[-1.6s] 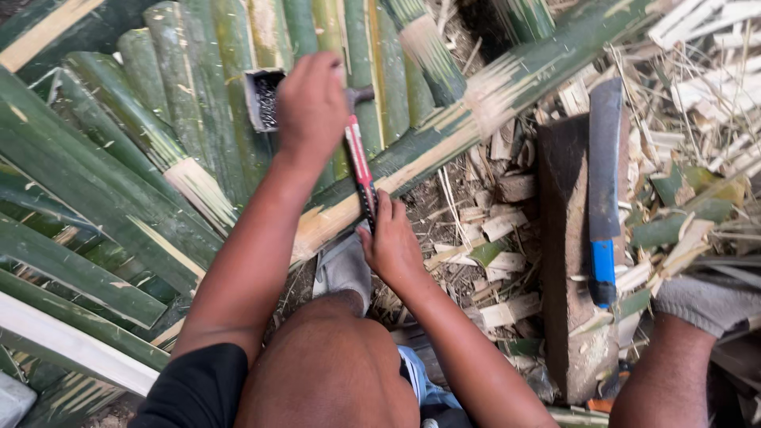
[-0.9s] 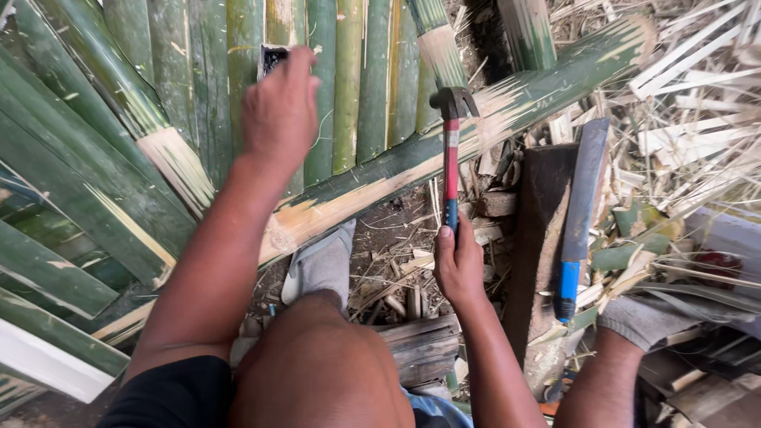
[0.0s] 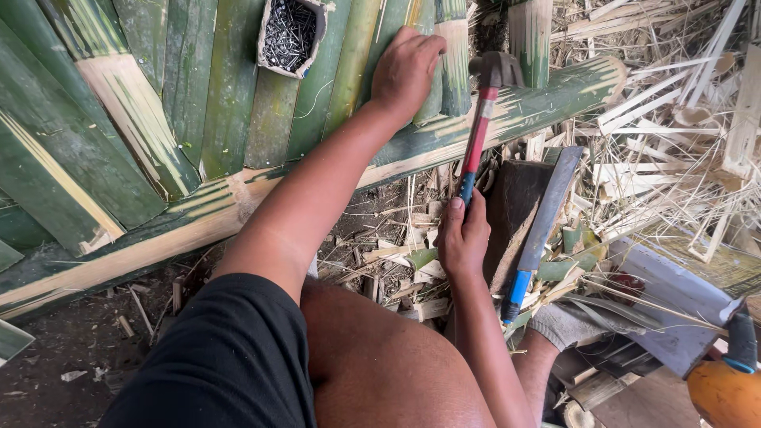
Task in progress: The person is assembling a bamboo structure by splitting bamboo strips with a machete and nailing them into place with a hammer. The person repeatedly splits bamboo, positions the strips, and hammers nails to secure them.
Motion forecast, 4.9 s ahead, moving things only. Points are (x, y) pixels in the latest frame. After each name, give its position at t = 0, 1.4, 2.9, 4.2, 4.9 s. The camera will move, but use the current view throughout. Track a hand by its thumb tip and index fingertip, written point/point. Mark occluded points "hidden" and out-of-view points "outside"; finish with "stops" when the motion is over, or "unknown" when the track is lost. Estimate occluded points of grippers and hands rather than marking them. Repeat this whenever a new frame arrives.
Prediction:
red-handled claw hammer: (479, 133) (470, 122) (466, 99) (445, 158) (451, 157)
left hand: (436, 58)/(442, 48) (430, 93)/(441, 83) (421, 108)/(434, 95) (376, 74)/(378, 73) (409, 82)/(416, 70)
right hand: (456, 199)/(459, 191) (459, 183)/(467, 178) (463, 165)/(473, 174) (439, 217)/(447, 220) (443, 218)/(449, 232)

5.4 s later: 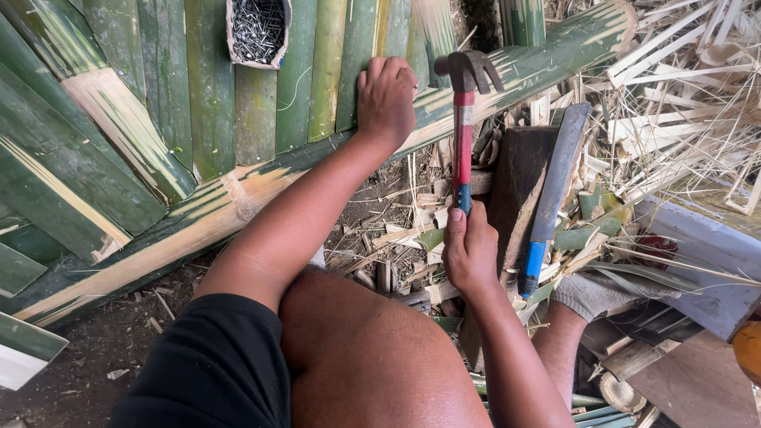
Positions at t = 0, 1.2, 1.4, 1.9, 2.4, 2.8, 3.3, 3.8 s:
red-handled claw hammer: (464, 133) (464, 117) (482, 109) (436, 136) (437, 149) (413, 109) (359, 106) (359, 106)
left hand: (405, 89)/(411, 87) (401, 118)/(400, 106) (401, 122)/(399, 105) (399, 122)/(396, 109) (384, 116)/(390, 98) (369, 117)/(378, 104) (335, 152)/(337, 151) (280, 183)/(286, 182)
right hand: (455, 207)/(456, 215) (465, 188)/(461, 207) (463, 186)/(464, 201) (441, 195)/(448, 207) (430, 209)/(438, 206) (429, 192)/(443, 174) (573, 279)/(576, 278) (577, 267)/(576, 267)

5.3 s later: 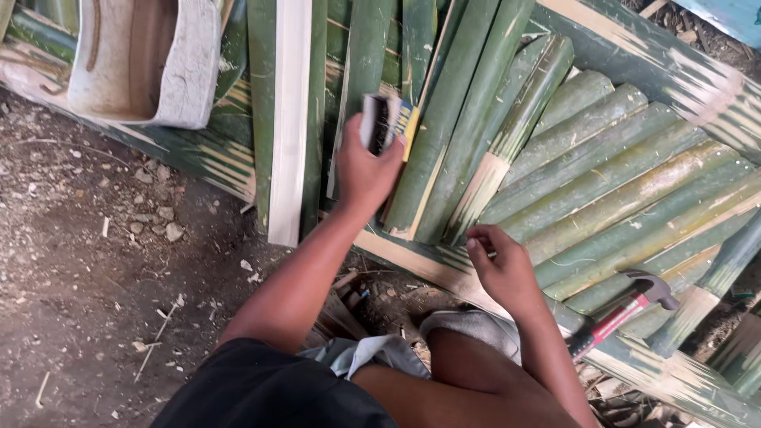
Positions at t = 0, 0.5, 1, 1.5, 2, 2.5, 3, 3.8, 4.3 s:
red-handled claw hammer: (612, 321) (612, 321) (612, 321) (625, 333) outside stops
small cardboard box of nails: (386, 125) (357, 115) (327, 133) stops
green split bamboo strip: (476, 113) (476, 113) (476, 113) (481, 101) (610, 297) (564, 327) (551, 312) (672, 380) outside
left hand: (400, 135)/(366, 111) (388, 136)/(338, 90) (463, 191)/(438, 128) (444, 183)/(448, 142) (536, 276)/(584, 266) (527, 323)/(552, 312) (521, 312)/(541, 299) (684, 343)/(656, 309) outside
right hand: (474, 241)/(474, 232) (476, 241)/(476, 234) (502, 242)/(506, 234) (574, 350)/(612, 355) (738, 371)/(754, 366) (645, 374)/(663, 375) (630, 368)/(653, 368) outside outside

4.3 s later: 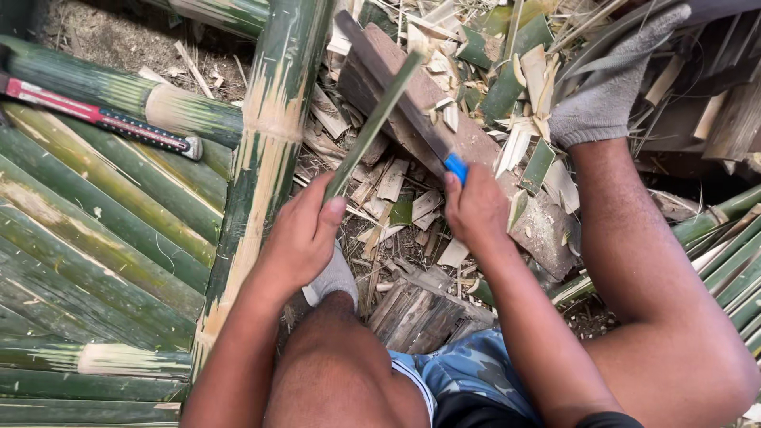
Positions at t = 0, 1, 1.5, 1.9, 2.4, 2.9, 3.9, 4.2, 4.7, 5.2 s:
blue-handled machete: (402, 101) (411, 103) (415, 106) (424, 124) (407, 131) (428, 113) (436, 93) (417, 97) (420, 106) (538, 91)
green split bamboo strip: (363, 137) (383, 179) (381, 180) (369, 179) (208, 170) (391, 279) (395, 286) (392, 287) (382, 294) (370, 289)
left hand: (342, 192)/(338, 170) (374, 203)/(351, 207) (374, 210)/(348, 206) (361, 208)/(337, 201) (327, 140)/(310, 72) (416, 186)/(403, 203) (412, 182)/(407, 207) (414, 190)/(399, 205) (415, 198)/(384, 195) (405, 198)/(387, 206)
right hand: (449, 177)/(465, 171) (416, 191)/(430, 184) (419, 192)/(433, 188) (424, 192)/(436, 187) (413, 198)/(426, 180) (432, 194)/(440, 177) (425, 191)/(429, 184) (413, 191)/(424, 187) (417, 188)/(425, 184) (443, 189)/(440, 183)

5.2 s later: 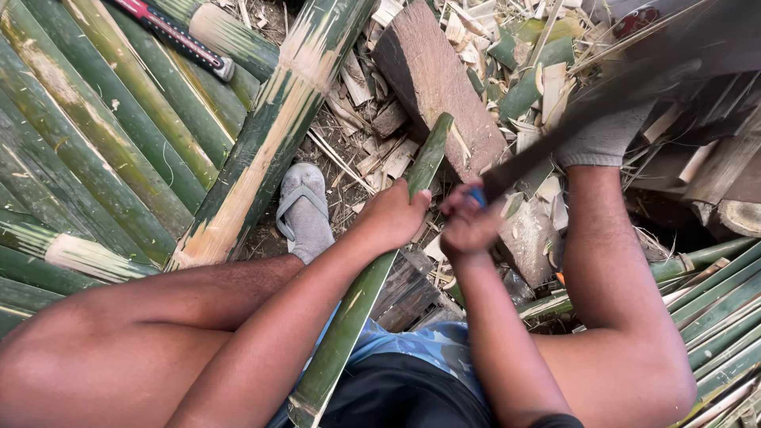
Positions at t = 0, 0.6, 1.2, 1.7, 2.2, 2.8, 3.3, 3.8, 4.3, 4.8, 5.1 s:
blue-handled machete: (583, 113) (462, 107) (497, 94) (451, 110) (526, 115) (461, 123) (500, 114) (554, 107) (548, 113) (452, 170) (549, 115)
green split bamboo strip: (371, 273) (374, 257) (371, 259) (368, 271) (403, 266) (410, 278) (405, 289) (386, 277) (373, 285) (376, 274) (378, 271)
left hand: (424, 192)/(404, 197) (417, 210)/(391, 182) (412, 216)/(386, 184) (416, 208)/(389, 187) (437, 177)/(429, 197) (437, 176)/(437, 200) (435, 183)/(427, 203) (427, 189)/(415, 199) (421, 196)/(407, 199) (418, 205)/(400, 192) (416, 208)/(401, 190)
right hand: (463, 192)/(462, 185) (443, 176)/(449, 178) (459, 189)/(456, 189) (442, 186)/(444, 180) (456, 217)/(464, 208) (443, 203)/(459, 194) (454, 209)/(463, 201) (466, 210)/(471, 199) (462, 203)/(468, 193) (444, 190)/(460, 186) (472, 201)/(477, 195)

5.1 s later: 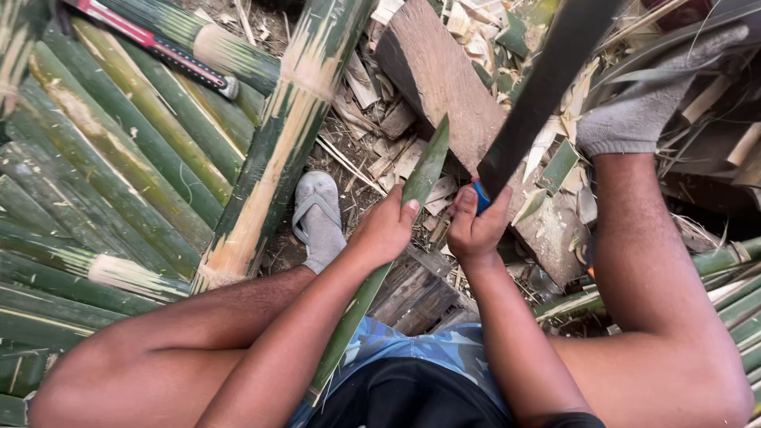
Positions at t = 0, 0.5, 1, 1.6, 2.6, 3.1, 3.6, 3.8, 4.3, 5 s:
blue-handled machete: (541, 95) (518, 99) (453, 105) (481, 78) (402, 143) (502, 130) (406, 154) (378, 150) (338, 133) (305, 148)
green split bamboo strip: (378, 267) (378, 271) (374, 271) (369, 269) (274, 270) (325, 236) (210, 134) (224, 193) (230, 206) (226, 206)
left hand: (411, 201)/(397, 185) (410, 213)/(395, 190) (411, 221)/(392, 190) (408, 217)/(394, 186) (356, 234)/(355, 190) (385, 237)/(370, 154) (181, 160)/(189, 161) (233, 213)/(246, 219) (243, 186)/(221, 184) (243, 191)/(215, 190)
right hand: (469, 191)/(475, 184) (463, 191)/(470, 186) (447, 188)/(462, 181) (452, 191)/(463, 184) (444, 230)/(463, 224) (493, 199)/(506, 198) (416, 211)/(427, 217) (516, 103)/(545, 65) (403, 162)/(413, 141) (351, 195)/(352, 179)

